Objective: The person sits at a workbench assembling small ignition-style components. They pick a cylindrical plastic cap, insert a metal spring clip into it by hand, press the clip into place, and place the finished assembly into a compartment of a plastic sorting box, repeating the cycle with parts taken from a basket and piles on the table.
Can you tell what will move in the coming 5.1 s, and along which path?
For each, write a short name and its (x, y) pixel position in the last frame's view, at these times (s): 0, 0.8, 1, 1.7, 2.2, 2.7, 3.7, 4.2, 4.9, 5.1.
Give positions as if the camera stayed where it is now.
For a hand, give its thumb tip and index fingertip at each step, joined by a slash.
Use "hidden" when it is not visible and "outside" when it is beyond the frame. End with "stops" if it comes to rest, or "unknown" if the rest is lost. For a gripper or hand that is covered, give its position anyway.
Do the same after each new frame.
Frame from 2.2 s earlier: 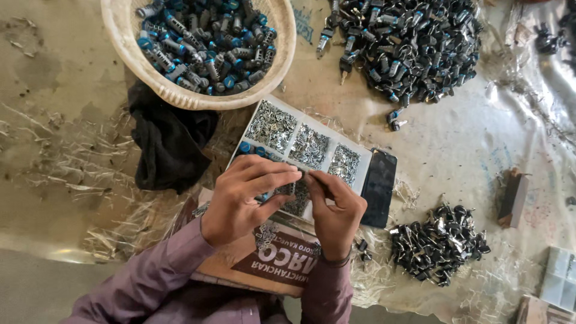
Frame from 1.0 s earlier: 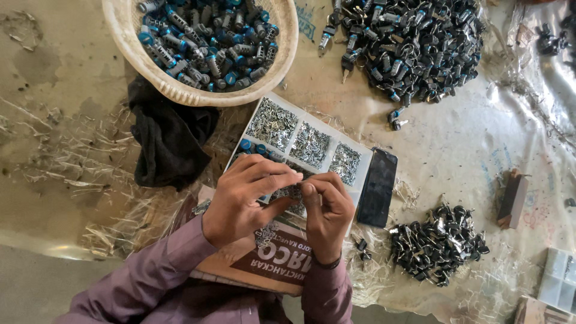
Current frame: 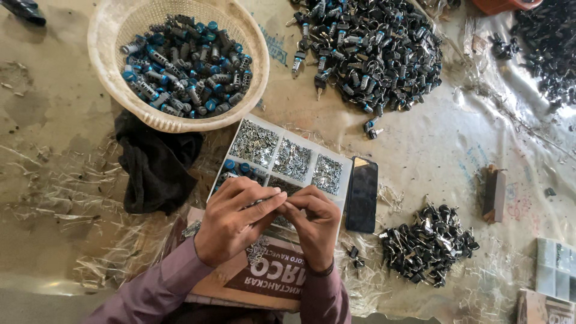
left hand: (274, 213)/(284, 195) (271, 213)/(269, 195) (271, 212)/(268, 193) (268, 210)/(273, 191) (268, 209)/(269, 188) (264, 208)/(270, 188) (270, 216)/(274, 193) (270, 219)/(276, 197) (270, 215)/(267, 195) (270, 215)/(269, 196)
right hand: (283, 205)/(284, 203) (283, 205)/(282, 202) (283, 207)/(281, 203) (279, 197)/(281, 193) (286, 188)/(288, 184) (276, 204)/(279, 196) (282, 203)/(286, 195) (281, 195)/(282, 187) (279, 205)/(277, 203) (279, 204)/(279, 202)

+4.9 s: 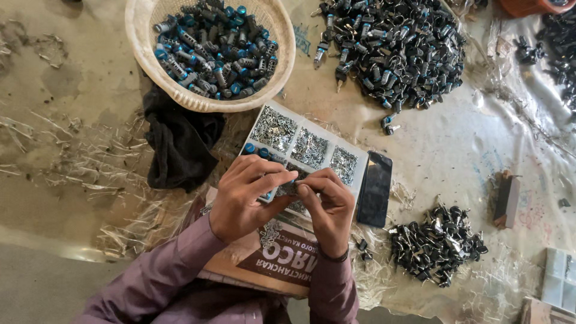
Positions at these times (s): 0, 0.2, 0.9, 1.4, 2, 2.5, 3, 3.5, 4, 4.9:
grey lock cylinder with blue cap: (291, 186) (292, 187) (291, 187) (285, 181) (287, 182) (290, 182) (292, 181) (315, 186) (297, 180) (270, 257)
left hand: (293, 195)/(293, 175) (293, 195)/(295, 176) (291, 194)/(293, 175) (281, 189)/(290, 168) (280, 193)/(299, 174) (289, 193)/(288, 171) (289, 190)/(291, 169) (315, 198)/(318, 177) (303, 195)/(297, 166) (271, 269)/(270, 245)
right hand: (301, 188)/(299, 185) (301, 187)/(301, 185) (303, 187)/(302, 184) (290, 192)/(293, 184) (293, 191)/(298, 186) (302, 186)/(303, 186) (301, 189)/(300, 186) (318, 194)/(318, 172) (397, 262)/(398, 259) (279, 291)/(287, 281)

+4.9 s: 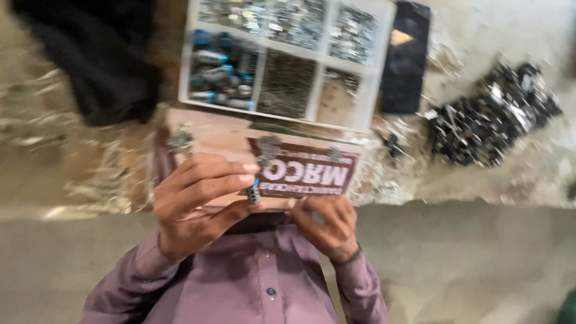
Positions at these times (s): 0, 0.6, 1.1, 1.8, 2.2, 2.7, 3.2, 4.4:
grey lock cylinder with blue cap: (253, 191) (299, 213) (306, 220) (307, 222) (312, 232) (306, 215) (317, 235) (286, 231)
left hand: (259, 203)/(246, 177) (294, 228)/(298, 198) (300, 236)/(310, 205) (297, 233)/(310, 210) (303, 240)/(317, 219) (303, 229)/(309, 201) (310, 250)/(321, 216) (282, 245)/(286, 215)
right hand: (289, 215)/(293, 205) (312, 213)/(324, 211) (313, 213)/(323, 213) (312, 222)/(316, 217) (316, 228)/(320, 216) (307, 212)/(345, 176) (309, 245)/(313, 242) (297, 226)/(304, 216)

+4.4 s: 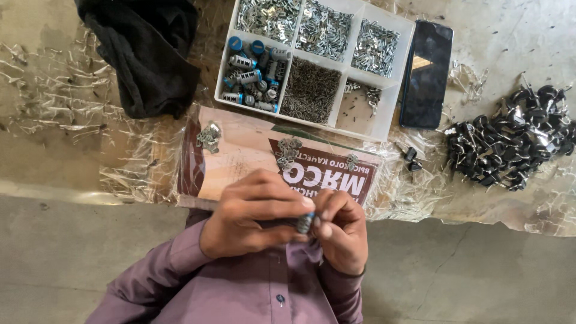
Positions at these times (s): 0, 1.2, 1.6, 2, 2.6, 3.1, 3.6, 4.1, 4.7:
grey lock cylinder with blue cap: (305, 223) (297, 198) (309, 213) (306, 213) (286, 198) (286, 193) (302, 209) (297, 207) (295, 207)
left hand: (300, 238)/(306, 207) (297, 215)/(301, 181) (301, 229)/(310, 195) (297, 226)/(308, 196) (284, 214)/(289, 180) (282, 210)/(287, 176) (298, 225)/(307, 193) (290, 220)/(297, 191) (284, 215)/(297, 192)
right hand: (314, 223)/(321, 215) (313, 216)/(309, 209) (321, 219)/(327, 215) (312, 215)/(319, 211) (308, 187)/(320, 177) (302, 215)/(318, 191) (316, 208)/(326, 206) (310, 209)/(316, 208) (304, 211)/(314, 197)

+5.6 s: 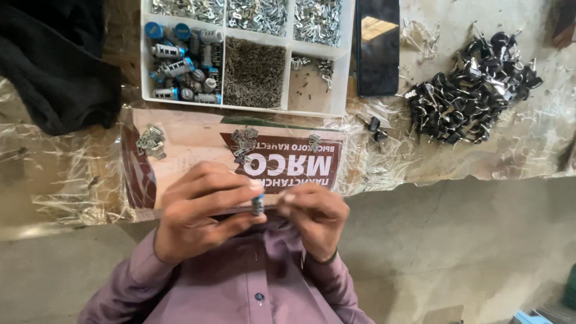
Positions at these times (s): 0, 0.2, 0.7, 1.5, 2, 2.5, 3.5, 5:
grey lock cylinder with blue cap: (257, 204) (267, 209) (267, 208) (267, 196) (283, 207) (264, 209) (90, 204) (219, 209)
left hand: (259, 220)/(256, 188) (265, 224)/(266, 192) (263, 227)/(263, 189) (266, 213)/(265, 179) (277, 226)/(281, 191) (264, 229)/(262, 191) (119, 219)/(69, 189) (218, 226)/(207, 192)
right hand: (283, 208)/(289, 202) (283, 213)/(299, 211) (275, 205)/(281, 204) (283, 184)/(315, 157) (293, 217)/(298, 216) (292, 210)/(298, 206) (167, 219)/(166, 182) (245, 216)/(248, 198)

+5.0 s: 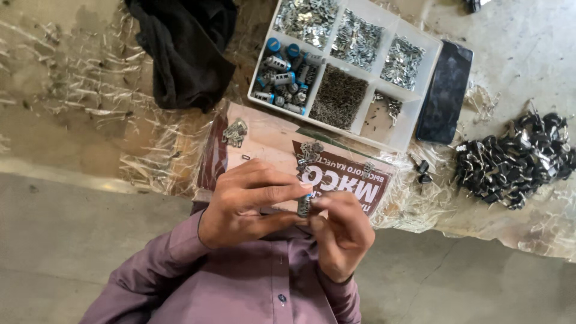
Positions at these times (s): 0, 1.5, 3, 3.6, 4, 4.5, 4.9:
grey lock cylinder with blue cap: (305, 205) (339, 205) hidden hidden hidden hidden hidden
black-headed key: hidden hidden (567, 118) (481, 226) (453, 190) hidden hidden
left hand: (296, 220)/(304, 188) (326, 203)/(341, 190) (292, 180)/(291, 161) (303, 146)/(317, 128) (317, 90)/(329, 74) (400, 224)/(432, 205) (383, 198)/(413, 173)
right hand: (315, 218)/(325, 202) (343, 202)/(352, 194) (553, 112)/(568, 113) (513, 202)/(499, 189) (444, 172)/(456, 174) (387, 211)/(391, 195) (375, 189)/(387, 165)

